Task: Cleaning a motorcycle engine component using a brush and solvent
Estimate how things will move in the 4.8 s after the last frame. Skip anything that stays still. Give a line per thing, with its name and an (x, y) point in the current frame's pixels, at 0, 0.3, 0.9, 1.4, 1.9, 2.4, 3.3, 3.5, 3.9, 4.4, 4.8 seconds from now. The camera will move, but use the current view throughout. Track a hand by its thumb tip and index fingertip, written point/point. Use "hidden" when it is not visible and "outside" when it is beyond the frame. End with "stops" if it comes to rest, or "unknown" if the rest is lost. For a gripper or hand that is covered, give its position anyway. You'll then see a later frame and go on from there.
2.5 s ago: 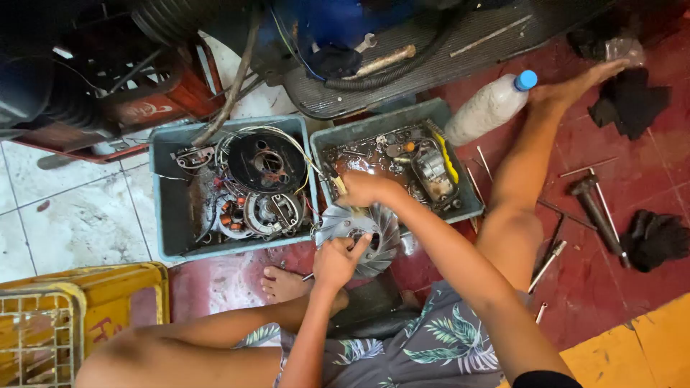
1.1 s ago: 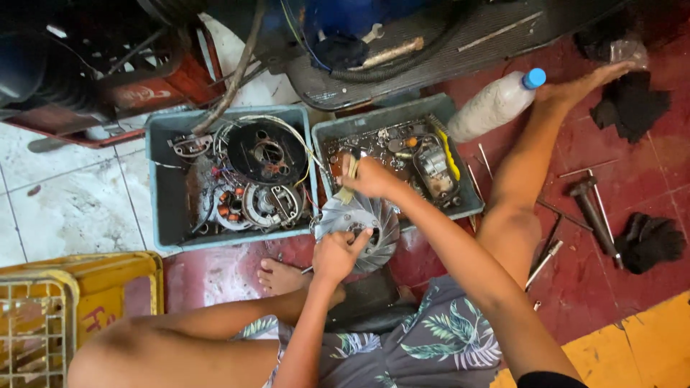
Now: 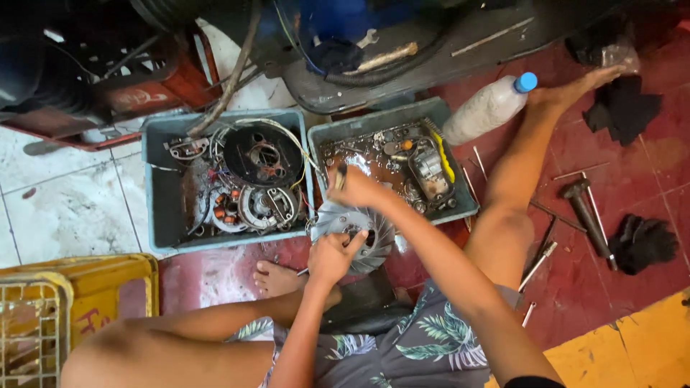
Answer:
small brush with black-tipped handle: (337, 183) (346, 177) (341, 186) (355, 184) (362, 193) (339, 189) (343, 204) (338, 184) (349, 176) (347, 186) (350, 180)
right hand: (328, 197)/(331, 191) (330, 188)/(344, 180) (329, 200)/(338, 198) (346, 197)/(347, 194) (347, 197)/(347, 192) (335, 195)/(339, 189) (335, 212)/(341, 205) (331, 194)/(331, 188) (335, 184)/(342, 185) (334, 195)/(337, 198) (341, 186)/(353, 200)

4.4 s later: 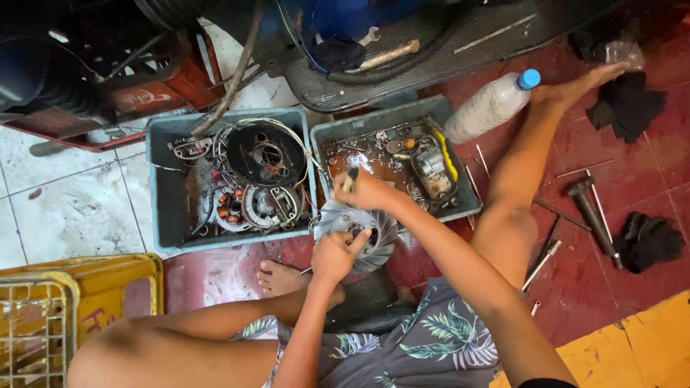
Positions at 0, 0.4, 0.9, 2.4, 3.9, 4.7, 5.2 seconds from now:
small brush with black-tipped handle: (348, 184) (352, 179) (356, 194) (340, 202) (377, 200) (378, 195) (373, 191)
thin metal rod: (309, 268) (307, 268) (307, 269) (309, 267) (308, 228) (302, 223) (302, 229)
left hand: (370, 234)/(352, 256) (368, 234)/(349, 257) (368, 233)/(346, 258) (368, 233)/(351, 245) (359, 251)/(343, 249) (356, 236)/(340, 237) (356, 239)/(341, 243)
right hand: (335, 193)/(338, 197) (342, 184)/(355, 198) (347, 193)/(342, 195) (336, 209)/(333, 208) (369, 204)/(365, 203) (370, 192)/(365, 197) (366, 191)/(360, 198)

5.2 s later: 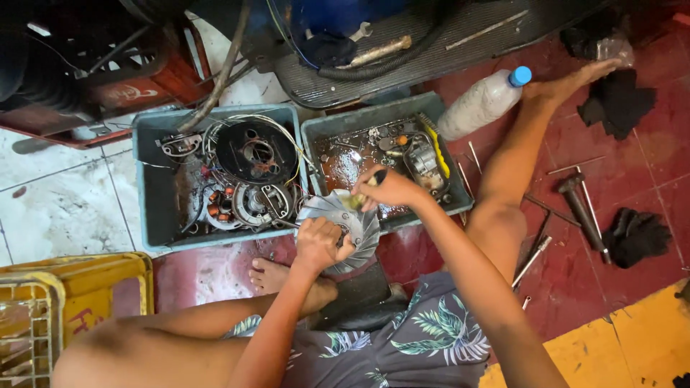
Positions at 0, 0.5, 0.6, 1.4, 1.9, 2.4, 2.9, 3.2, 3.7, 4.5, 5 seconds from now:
small brush with black-tipped handle: (367, 188) (368, 180) (364, 169) (359, 180) (359, 178) (354, 184) (364, 183) (358, 189) stops
right hand: (359, 188)/(353, 194) (361, 180)/(357, 186) (358, 165)/(353, 167) (356, 172)/(352, 182) (355, 172)/(353, 181) (348, 181)/(347, 183) (359, 173)/(356, 182) (351, 184)/(350, 196) (360, 178)/(356, 189) (358, 193)/(350, 193) (357, 194)/(349, 193)

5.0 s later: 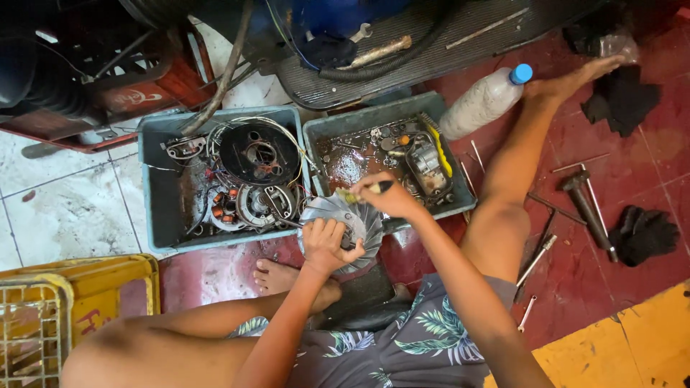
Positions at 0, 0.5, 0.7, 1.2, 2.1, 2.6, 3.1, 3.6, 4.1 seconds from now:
small brush with black-tipped handle: (365, 192) (363, 183) (368, 188) (361, 188) (355, 188) (336, 184) (340, 179) (351, 184) (340, 184)
right hand: (361, 194)/(353, 194) (358, 186)/(354, 185) (359, 197)/(357, 201) (354, 200)/(350, 200) (348, 198)/(348, 198) (327, 190)/(324, 191) (334, 181)/(327, 179) (340, 186)/(337, 182) (332, 195)/(326, 192)

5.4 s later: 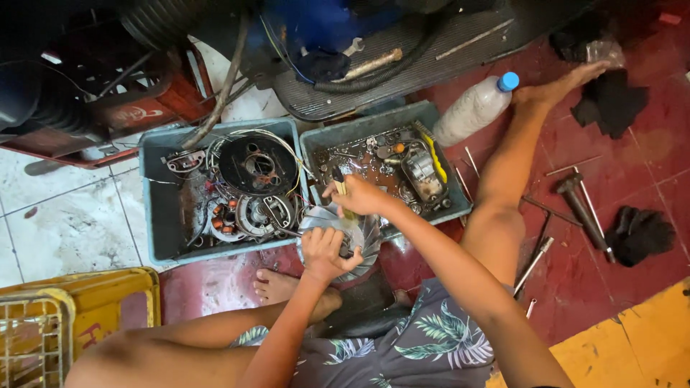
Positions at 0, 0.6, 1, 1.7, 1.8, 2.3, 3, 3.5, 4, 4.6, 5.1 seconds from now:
small brush with black-tipped handle: (343, 194) (343, 188) (351, 186) (355, 179) (358, 187) (349, 185) (354, 180) (357, 175) (367, 187) (373, 186) (361, 189)
right hand: (335, 204)/(328, 203) (330, 195)/(329, 195) (335, 189)/(342, 193) (347, 175)/(348, 191) (348, 195)/(354, 198) (344, 194)/(344, 187) (351, 177)/(354, 186) (351, 172)/(353, 182) (359, 176)/(363, 194) (360, 189)/(363, 196) (353, 191)/(356, 198)

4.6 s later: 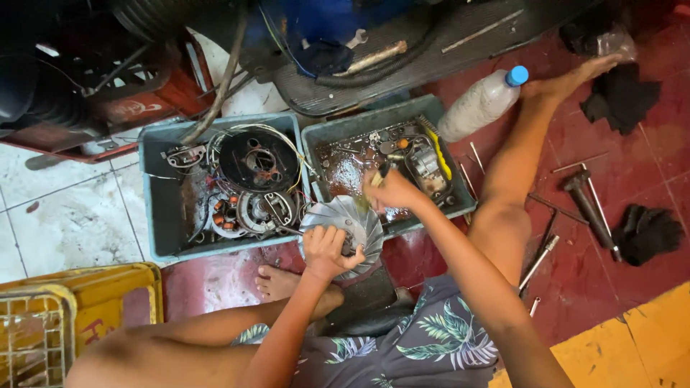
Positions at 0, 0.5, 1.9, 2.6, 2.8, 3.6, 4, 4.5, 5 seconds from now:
small brush with black-tipped handle: (375, 183) (363, 187) (344, 211) (348, 208) (350, 208) (353, 199) (345, 193) (342, 189) (340, 186)
thin metal rod: (300, 233) (299, 232) (320, 236) (332, 240) (363, 249) (359, 255) stops
left hand: (358, 244)/(339, 245) (358, 243)/(339, 243) (291, 214)/(292, 216) (303, 216)/(316, 230) (336, 226)/(343, 234) (337, 243)/(363, 256) (334, 251)/(363, 263) (335, 244)/(363, 258) (330, 245)/(361, 259)
right hand: (362, 186)/(365, 194) (354, 188)/(358, 196) (337, 213)/(327, 205) (350, 207)/(336, 200) (346, 206)/(333, 201) (354, 198)/(347, 190) (332, 197)/(331, 198) (334, 203)/(338, 200) (331, 199)/(337, 202)

